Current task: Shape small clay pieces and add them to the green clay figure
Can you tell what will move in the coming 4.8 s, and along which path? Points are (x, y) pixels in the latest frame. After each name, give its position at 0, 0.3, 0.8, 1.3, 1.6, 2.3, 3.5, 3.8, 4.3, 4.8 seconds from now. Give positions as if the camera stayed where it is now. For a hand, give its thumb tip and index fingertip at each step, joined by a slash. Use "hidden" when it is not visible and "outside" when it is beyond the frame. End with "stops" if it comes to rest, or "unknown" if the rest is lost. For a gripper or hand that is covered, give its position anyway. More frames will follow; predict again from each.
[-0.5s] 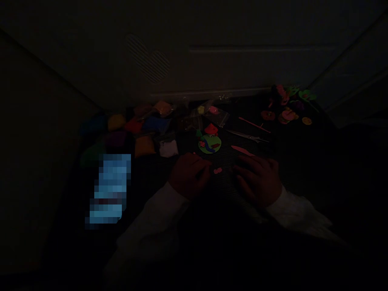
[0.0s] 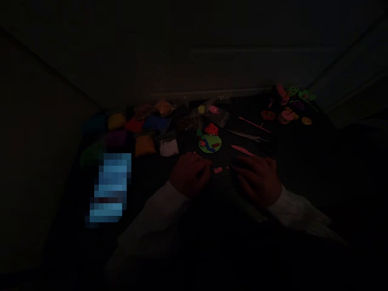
left hand: (209, 168)/(211, 165) (210, 168)/(212, 165) (210, 168)/(212, 166) (210, 168)/(213, 165) (210, 169)/(213, 165) (210, 168)/(213, 165) (212, 172)/(216, 167) (215, 178)/(221, 170) (218, 180)/(225, 169) (215, 177)/(220, 169)
right hand: (240, 178)/(234, 168) (236, 180)/(228, 169) (233, 180)/(223, 168) stops

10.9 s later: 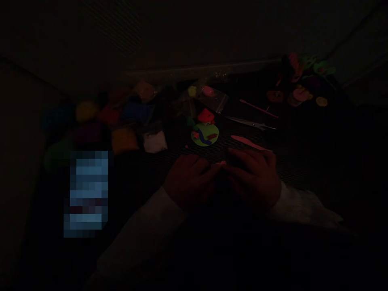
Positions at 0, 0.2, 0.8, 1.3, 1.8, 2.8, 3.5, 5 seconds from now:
left hand: (211, 179)/(222, 165) (212, 179)/(224, 164) (214, 180)/(226, 164) (213, 178)/(224, 162) (212, 178)/(224, 163) (207, 179)/(211, 171) (207, 179)/(215, 166) (207, 180)/(216, 166)

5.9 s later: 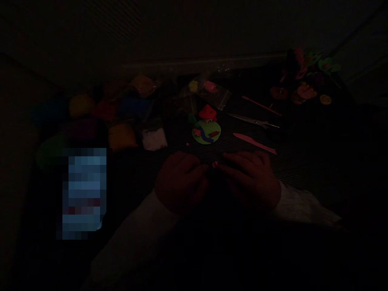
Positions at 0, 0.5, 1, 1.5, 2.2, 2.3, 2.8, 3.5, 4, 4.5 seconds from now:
small pink clay piece: (215, 164) (214, 163) (211, 165) (212, 166) (212, 171) (216, 177) (227, 210) (203, 181) (192, 184) hidden
black-handled scissors: (261, 123) (261, 123) (261, 123) (261, 123) (261, 123) (261, 123) (261, 123) (261, 123) (258, 127) (299, 120)
left hand: (204, 175)/(208, 167) (202, 173)/(205, 167) (202, 172)/(204, 166) (195, 165)/(197, 159) (193, 170)/(197, 164) (198, 179)/(203, 172) (217, 217)/(226, 211) (203, 189)/(198, 181) (191, 206)/(176, 189) unknown
right hand: (229, 181)/(219, 166) (226, 181)/(215, 166) (221, 185)/(210, 170) (218, 172)/(221, 168) (215, 177)/(217, 173) (218, 185)/(219, 181) (229, 220)/(229, 215) (275, 134)/(268, 125) (278, 135)/(266, 124) (329, 159)/(314, 132)

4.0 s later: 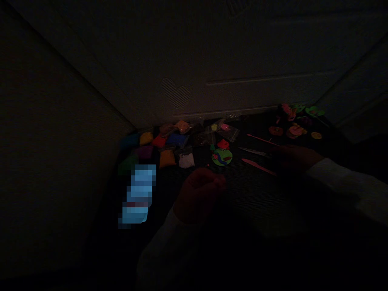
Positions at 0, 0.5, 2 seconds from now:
small pink clay piece: (218, 180) (218, 199) hidden
black-handled scissors: (263, 154) (280, 150) (242, 189)
left hand: (219, 185)/(209, 182) (223, 203)/(215, 200) (170, 152)/(165, 154)
right hand: (279, 161)/(269, 152) (305, 175)/(296, 158) (252, 137)/(257, 140)

